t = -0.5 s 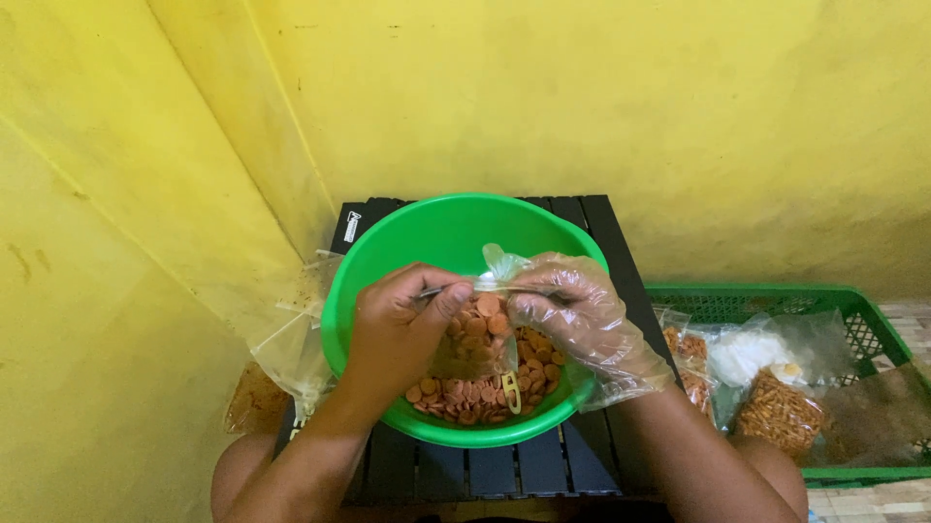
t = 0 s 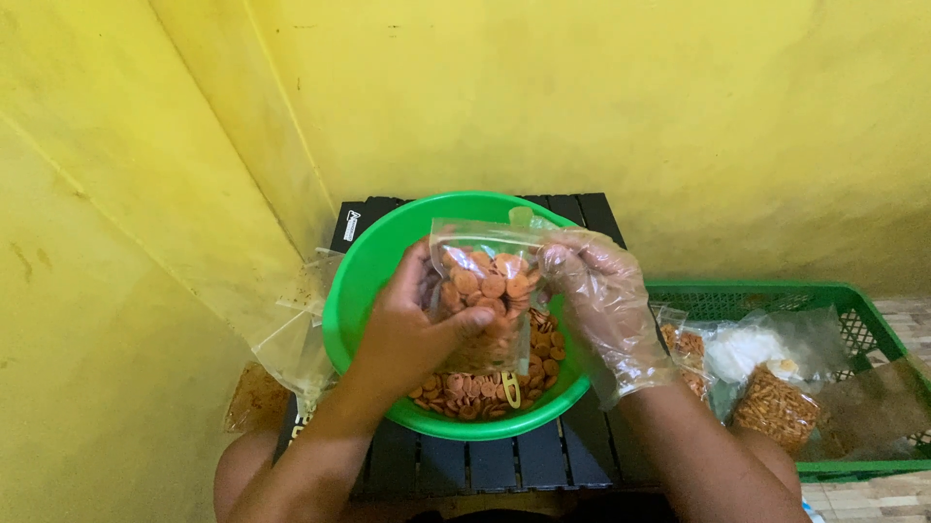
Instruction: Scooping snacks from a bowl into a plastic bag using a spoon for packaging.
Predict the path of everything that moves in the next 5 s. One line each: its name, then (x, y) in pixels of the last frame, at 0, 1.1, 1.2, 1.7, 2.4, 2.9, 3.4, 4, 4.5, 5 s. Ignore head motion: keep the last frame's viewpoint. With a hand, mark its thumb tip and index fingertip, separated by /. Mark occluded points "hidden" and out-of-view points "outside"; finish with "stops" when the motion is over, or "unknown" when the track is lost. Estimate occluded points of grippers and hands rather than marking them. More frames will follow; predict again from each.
clear zip bag of round orange snacks: (482, 296) (455, 291) (447, 289) (430, 283) (472, 282) (470, 267) (482, 260) (481, 258) (474, 274) (472, 276)
left hand: (499, 315)/(462, 243) (446, 214)/(451, 231) (432, 202)/(438, 222) (382, 192)/(399, 208) (423, 221)/(430, 207) (488, 305)/(465, 250) (495, 332)/(473, 278) (474, 312)/(468, 275) (462, 325)/(466, 283) (459, 329)/(461, 277)
right hand: (547, 253)/(535, 254) (486, 229)/(493, 236) (501, 242)/(510, 244) (545, 256)/(549, 259) (533, 223)/(528, 231) (497, 273)/(507, 226) (470, 285)/(497, 217) (458, 290)/(475, 216) (473, 283)/(483, 223) (539, 236)/(500, 236)

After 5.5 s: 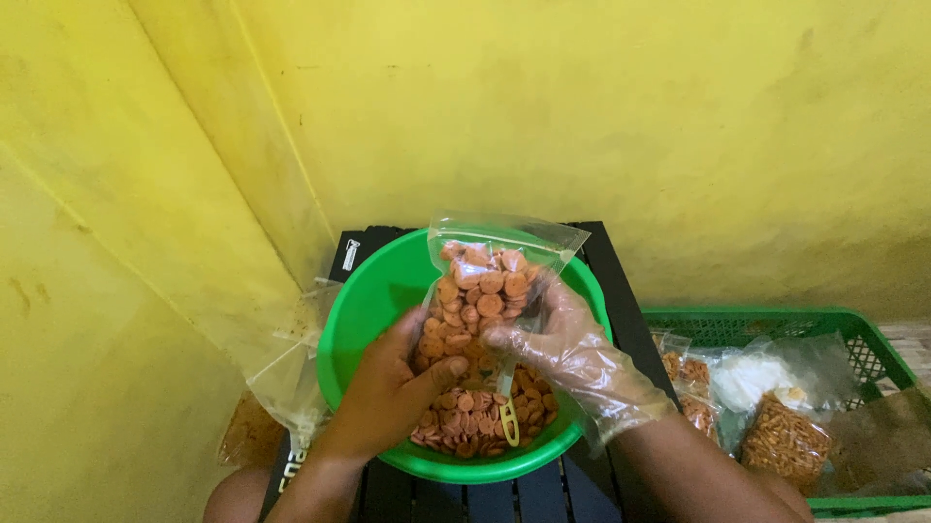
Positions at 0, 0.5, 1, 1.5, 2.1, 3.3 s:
clear zip bag of round orange snacks: (476, 302) (476, 312) (477, 336) (466, 340) (471, 340) (457, 291)
left hand: (465, 362)/(461, 307) (471, 356)/(464, 306) (463, 336)/(460, 304) (460, 334)/(451, 311) (456, 332)/(454, 294) (471, 346)/(451, 297)
right hand: (493, 337)/(493, 262) (486, 346)/(485, 282) (473, 339)/(487, 288) (472, 340)/(490, 277) (477, 336)/(486, 281) (468, 374)/(471, 323)

